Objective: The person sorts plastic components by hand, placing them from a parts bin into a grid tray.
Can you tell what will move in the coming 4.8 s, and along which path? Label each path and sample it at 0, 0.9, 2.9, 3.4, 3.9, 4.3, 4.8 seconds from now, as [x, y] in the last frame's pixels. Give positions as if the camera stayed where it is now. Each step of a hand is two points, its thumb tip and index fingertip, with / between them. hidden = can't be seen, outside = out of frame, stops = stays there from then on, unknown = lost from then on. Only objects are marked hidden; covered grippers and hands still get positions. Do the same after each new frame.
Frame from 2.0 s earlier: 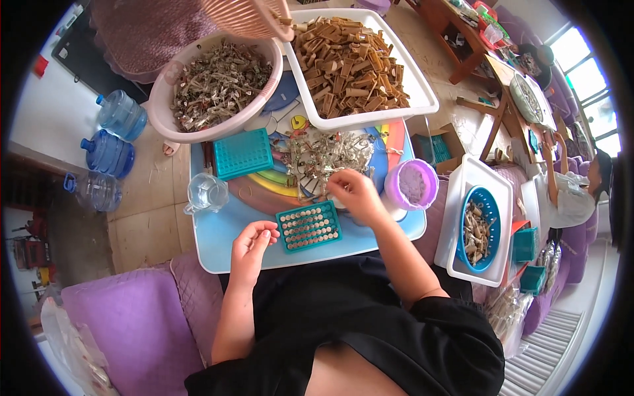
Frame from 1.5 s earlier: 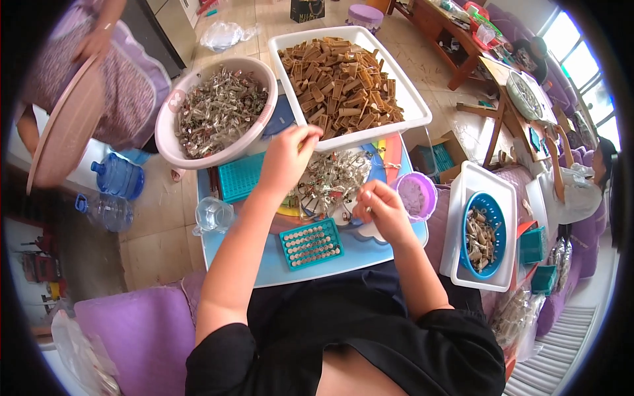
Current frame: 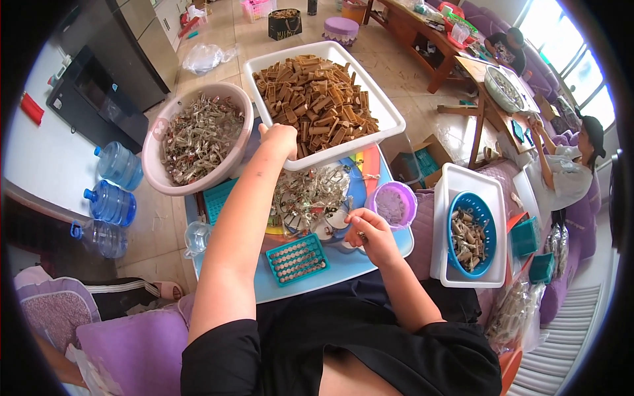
brown plastic shell half: hidden [285, 135] [302, 259] [294, 247] [298, 250] [295, 250] [290, 252]
thin metal contact strip: [362, 237] [365, 236] [304, 284] [318, 279] [324, 273] [328, 266] [320, 274]
left hand: [291, 160]/[292, 148] [269, 128]/[295, 131] [308, 270]/[303, 247] [292, 251]/[294, 229] [283, 246]/[289, 239] [290, 251]/[288, 242] [292, 257]/[280, 253]
right hand: [355, 218]/[348, 221] [360, 216]/[353, 216] [312, 265]/[313, 260] [306, 263]/[304, 233] [310, 258]/[304, 229] [312, 253]/[299, 236] [305, 263]/[292, 247]

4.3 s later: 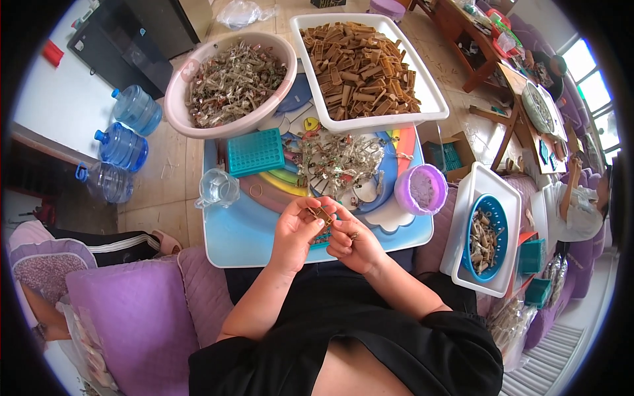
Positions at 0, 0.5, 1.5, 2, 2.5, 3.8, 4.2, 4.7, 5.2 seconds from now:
brown plastic shell half: [321, 215] [314, 216] [288, 210] [296, 214] [307, 223] [295, 225] [297, 224] [304, 218] [301, 223]
thin metal contact strip: [352, 238] [341, 245] [289, 212] [298, 217] [309, 227] [298, 234] [301, 233] [308, 237] hidden
left hand: [316, 215]/[315, 205] [315, 222]/[303, 216] [279, 205]/[284, 192] [289, 209]/[292, 196] [301, 217]/[305, 204] [290, 218]/[300, 209] [290, 218]/[300, 206] [306, 221]/[307, 204] [310, 225]/[308, 205]
right hand: [338, 221]/[326, 201] [328, 231]/[317, 212] [331, 215]/[318, 205] [322, 210]/[321, 203] [317, 216]/[311, 205] [323, 211]/[319, 204] [323, 213]/[319, 206] [313, 218]/[313, 209] [314, 222]/[315, 215]

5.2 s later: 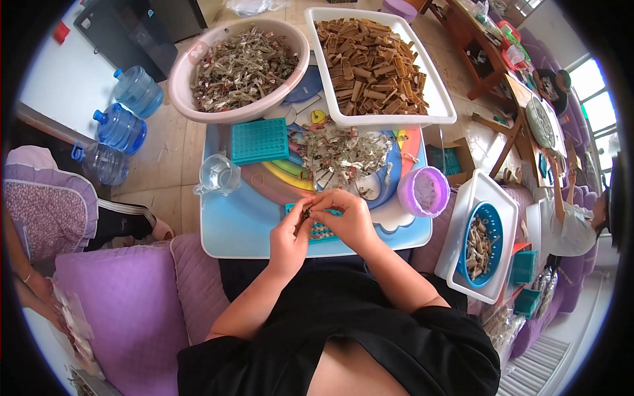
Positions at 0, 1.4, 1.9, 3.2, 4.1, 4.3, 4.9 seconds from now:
brown plastic shell half: [303, 217] [312, 210] [304, 213] [327, 204] [316, 205] [318, 202] [328, 210]
thin metal contact strip: hidden [314, 213] [309, 223] [329, 207] hidden hidden hidden
brown plastic shell cover: hidden hidden hidden [338, 193] [318, 202] [320, 200] [330, 208]
left hand: [312, 219]/[311, 198] [303, 212]/[310, 196] [294, 211]/[301, 195] [319, 203]/[323, 185] [326, 210]/[327, 193] [327, 208]/[327, 191] [334, 218]/[331, 198]
right hand: [316, 216]/[318, 209] [326, 191]/[319, 182] [356, 108]/[351, 104] [339, 211]/[340, 186] [322, 217]/[322, 198] stops

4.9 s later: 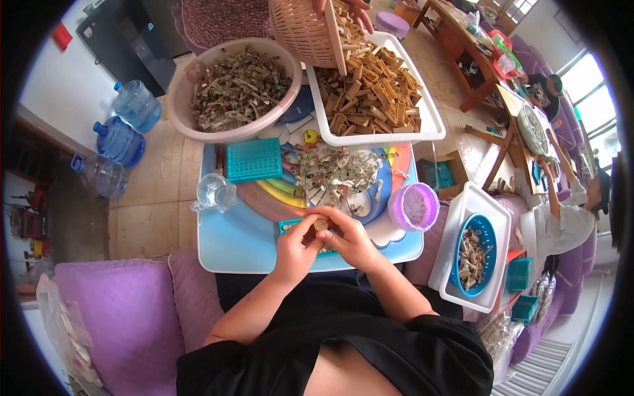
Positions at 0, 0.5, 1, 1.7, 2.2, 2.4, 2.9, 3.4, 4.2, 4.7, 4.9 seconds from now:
brown plastic shell half: [320, 227] [315, 232] [329, 242] [327, 239] [301, 245] [308, 249] [312, 248] [310, 246] [302, 240] [306, 229] [306, 224]
brown plastic shell cover: [322, 225] [317, 229] [330, 238] [329, 236] [303, 242] [311, 246] [315, 246] [312, 244] [304, 238] [309, 227] [308, 222]
left hand: [326, 234]/[323, 215] [327, 238]/[322, 214] [331, 248]/[332, 226] [331, 243]/[329, 227] [318, 251]/[315, 243] [323, 255]/[320, 248] [327, 254]/[325, 248] [325, 253]/[323, 247] [318, 244]/[317, 242] [317, 231]/[321, 231] [318, 228]/[322, 225]
right hand: [315, 237]/[311, 211] [331, 226]/[324, 203] [333, 256]/[337, 223] [325, 240]/[323, 216] [409, 201]/[410, 195] [405, 200]/[407, 196] [402, 198]/[404, 195] [414, 201]/[416, 198] [419, 198]/[419, 192] [361, 202]/[358, 199] [349, 202]/[348, 202]

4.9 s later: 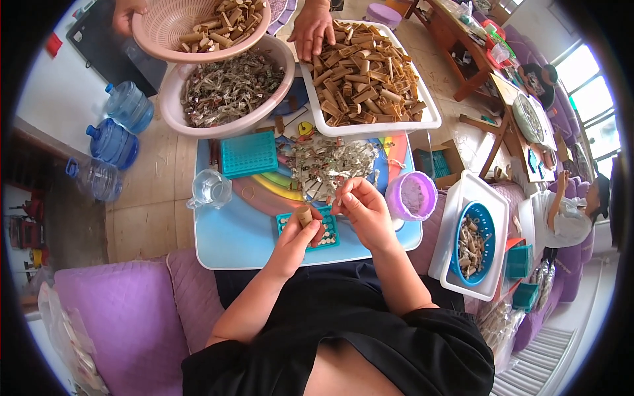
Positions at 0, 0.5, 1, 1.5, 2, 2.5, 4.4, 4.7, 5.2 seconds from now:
brown plastic shell half: [304, 217] [311, 213] [316, 216] [313, 216] [316, 220] [317, 222] hidden hidden hidden
brown plastic shell cover: [306, 215] [313, 211] [318, 214] [315, 214] [318, 218] [319, 220] hidden hidden hidden
left hand: [316, 221]/[320, 218] [318, 219]/[325, 211] [323, 222]/[329, 216] [317, 226]/[328, 215] [316, 227]/[327, 218] [320, 230]/[329, 220] [300, 277]/[315, 259] [303, 275]/[317, 258] [305, 276]/[320, 260]
right hand: [347, 192]/[345, 193] [330, 210]/[333, 207] [327, 208]/[325, 206] [324, 213]/[325, 210] [328, 217]/[329, 212] [328, 221]/[329, 215] [289, 134]/[285, 129] [295, 105]/[299, 106] [298, 103]/[299, 101]

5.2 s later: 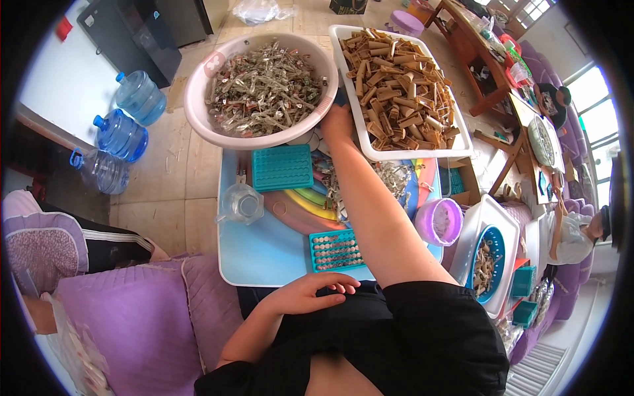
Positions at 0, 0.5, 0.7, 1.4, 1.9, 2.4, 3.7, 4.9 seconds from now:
brown plastic shell half: hidden hidden hidden hidden hidden hidden [349, 224] [321, 250]
left hand: [342, 300]/[357, 284] [350, 303]/[363, 290] [358, 310]/[368, 297] [366, 309]/[374, 295] [366, 301]/[373, 289] [368, 303]/[375, 291] [350, 252]/[350, 234] [311, 242]/[320, 236]
right hand: [331, 113]/[332, 111] [322, 116]/[327, 120] [321, 125]/[316, 130] [460, 139]/[454, 127] [445, 132]/[442, 125] [412, 105]/[409, 96] [364, 217]/[363, 215] [340, 183]/[336, 176]

